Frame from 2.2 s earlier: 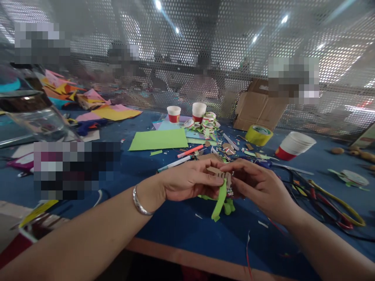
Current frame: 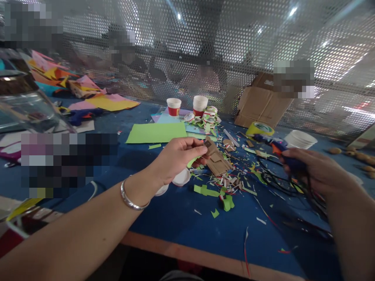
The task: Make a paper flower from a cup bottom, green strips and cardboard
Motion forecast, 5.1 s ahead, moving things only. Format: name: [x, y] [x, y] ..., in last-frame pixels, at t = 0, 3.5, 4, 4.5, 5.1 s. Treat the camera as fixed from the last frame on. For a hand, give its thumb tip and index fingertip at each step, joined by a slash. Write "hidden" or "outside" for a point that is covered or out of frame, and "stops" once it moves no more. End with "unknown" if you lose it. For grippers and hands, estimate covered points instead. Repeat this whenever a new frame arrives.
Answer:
blue hot glue gun: hidden [264, 164] [273, 153] [269, 158] [262, 166]
small cardboard piece with green strip: [202, 152] [206, 158] [211, 153] [209, 154] [207, 144]
left hand: [210, 149]/[209, 153] [218, 165]/[211, 164] [211, 155]/[212, 159] [211, 155]/[213, 159] [208, 146]/[207, 152]

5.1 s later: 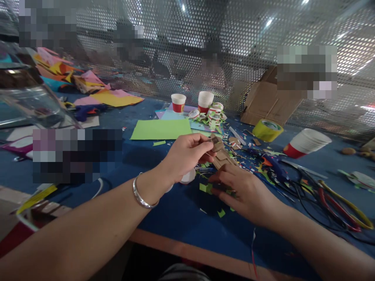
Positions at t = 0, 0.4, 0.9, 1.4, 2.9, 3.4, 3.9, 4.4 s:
small cardboard piece with green strip: [214, 142] [213, 143] [219, 163] [219, 171] [221, 172] [219, 171] [221, 153] [228, 150]
green paper strip: [206, 188] [220, 178] [239, 164] [240, 175] [242, 177] [242, 178] [237, 164] [232, 176]
left hand: [215, 144]/[214, 150] [215, 145]/[213, 150] [220, 158]/[219, 164] [223, 167]/[225, 174] [233, 180]/[226, 179] [231, 177]/[229, 176] [236, 173]/[233, 162] [235, 163]/[225, 160]
right hand: [216, 189]/[210, 186] [209, 189]/[204, 189] [243, 163]/[238, 161] [231, 171]/[226, 166] [230, 175]/[230, 179] [231, 175]/[231, 179] [238, 166]/[239, 169] [238, 164]/[236, 170]

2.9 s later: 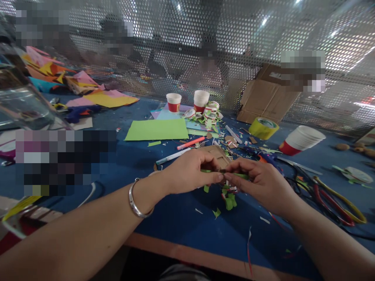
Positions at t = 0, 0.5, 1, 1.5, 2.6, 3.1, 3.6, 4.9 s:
small cardboard piece with green strip: [216, 172] [214, 171] [215, 153] [222, 149] [226, 152] [224, 153] [227, 155] [217, 148]
green paper strip: [236, 176] [237, 178] [231, 163] [226, 177] [221, 179] [219, 181] [220, 183] [215, 172]
left hand: [227, 179]/[221, 179] [226, 176]/[223, 176] [230, 172]/[227, 161] [229, 162]/[219, 160] [231, 171]/[225, 169] [228, 173]/[227, 169] [229, 173]/[226, 172] [219, 162]/[215, 153]
right hand: [224, 174]/[225, 179] [226, 175]/[225, 178] [232, 166]/[233, 168] [232, 164]/[230, 170] [231, 167]/[233, 162] [231, 169]/[229, 166] [233, 170]/[232, 170] [268, 158]/[276, 163]

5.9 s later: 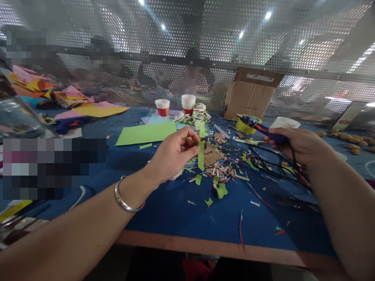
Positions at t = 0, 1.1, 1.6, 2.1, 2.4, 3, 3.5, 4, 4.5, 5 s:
blue hot glue gun: [267, 132] [260, 124] [250, 134] [242, 140] [243, 140] [244, 141] [248, 140] [258, 128] [262, 134] [265, 144]
small cardboard piece with green strip: [202, 137] [201, 132] [200, 130] stops
green paper strip: [201, 159] [200, 153] [199, 152] [199, 153] [199, 153] [200, 153] [200, 151] [200, 149] [201, 155] [203, 157]
left hand: [202, 150]/[198, 145] [199, 145]/[199, 143] [197, 144]/[195, 143] [197, 144]/[195, 143] [196, 145]/[195, 143] [197, 145]/[195, 143] [199, 142]/[192, 137] [200, 142]/[197, 135] [203, 137]/[196, 138] [205, 140]/[197, 143]
right hand: [272, 123]/[270, 121] [239, 145]/[253, 154] [235, 150]/[244, 159] [233, 154]/[249, 164] [233, 152]/[244, 162] [236, 152]/[248, 161] [237, 152]/[243, 159] [241, 146]/[258, 159] [251, 136]/[259, 148] [254, 141]/[263, 155]

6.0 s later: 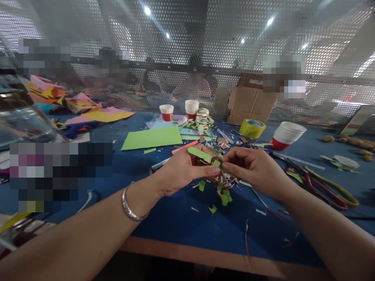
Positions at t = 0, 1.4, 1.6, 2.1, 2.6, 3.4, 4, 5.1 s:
small cardboard piece with green strip: [205, 157] [199, 149] [199, 150] [199, 151] [201, 154] [209, 156] [214, 151] [205, 146]
green paper strip: [221, 167] [220, 171] [222, 171] [216, 155] [221, 163] [230, 176] [233, 174] [226, 167]
white paper cup bottom: hidden hidden hidden hidden hidden [178, 177] [218, 167] [220, 154]
left hand: [224, 170]/[216, 164] [216, 154]/[214, 158] [217, 158]/[212, 157] [217, 158]/[211, 155] [221, 168]/[209, 157] [180, 184]/[181, 170] [211, 157]/[219, 159] [218, 153]/[220, 153]
right hand: [220, 165]/[224, 170] [216, 162]/[217, 173] [214, 161]/[218, 173] [214, 165]/[214, 153] [215, 168]/[214, 160] [220, 164]/[219, 163] [223, 160]/[223, 161] [220, 160]/[223, 149]

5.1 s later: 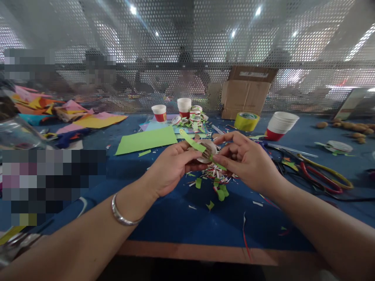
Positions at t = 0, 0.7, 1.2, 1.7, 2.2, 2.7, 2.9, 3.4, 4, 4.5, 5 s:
small cardboard piece with green strip: [196, 144] [194, 142] [174, 131] [158, 127] [162, 129] [168, 134] [170, 136] [184, 143] [191, 143] [194, 148] [199, 152]
green paper strip: [218, 163] [215, 163] [196, 144] [181, 138] [184, 140] [188, 144] [192, 146] [193, 147] [194, 148] [198, 151] [201, 155]
white paper cup bottom: [207, 151] [207, 150] [184, 135] [169, 131] [173, 133] [178, 138] [181, 140] [186, 144] [193, 150] [195, 152] [197, 154]
white paper cup bottom: [149, 192] [149, 192] [149, 192] [143, 191] [175, 182] [176, 184] [181, 174] [200, 149] [201, 150] [203, 152] [205, 154]
left hand: [209, 150]/[211, 149] [208, 151]/[210, 148] [186, 136]/[184, 139] [172, 132]/[169, 134] [174, 134]/[171, 136] [180, 138]/[179, 138] [183, 142]/[184, 138] [198, 157]/[200, 150] [202, 160]/[200, 141] [206, 164]/[202, 143] [208, 168]/[207, 144]
right hand: [212, 157]/[215, 145] [211, 159]/[214, 145] [207, 166]/[206, 158] [157, 196]/[155, 198] [181, 171]/[184, 174] [179, 191]/[183, 175] [186, 184]/[185, 165] [201, 160]/[203, 142] [204, 160]/[204, 142] [209, 161]/[205, 143] [213, 164]/[207, 146]

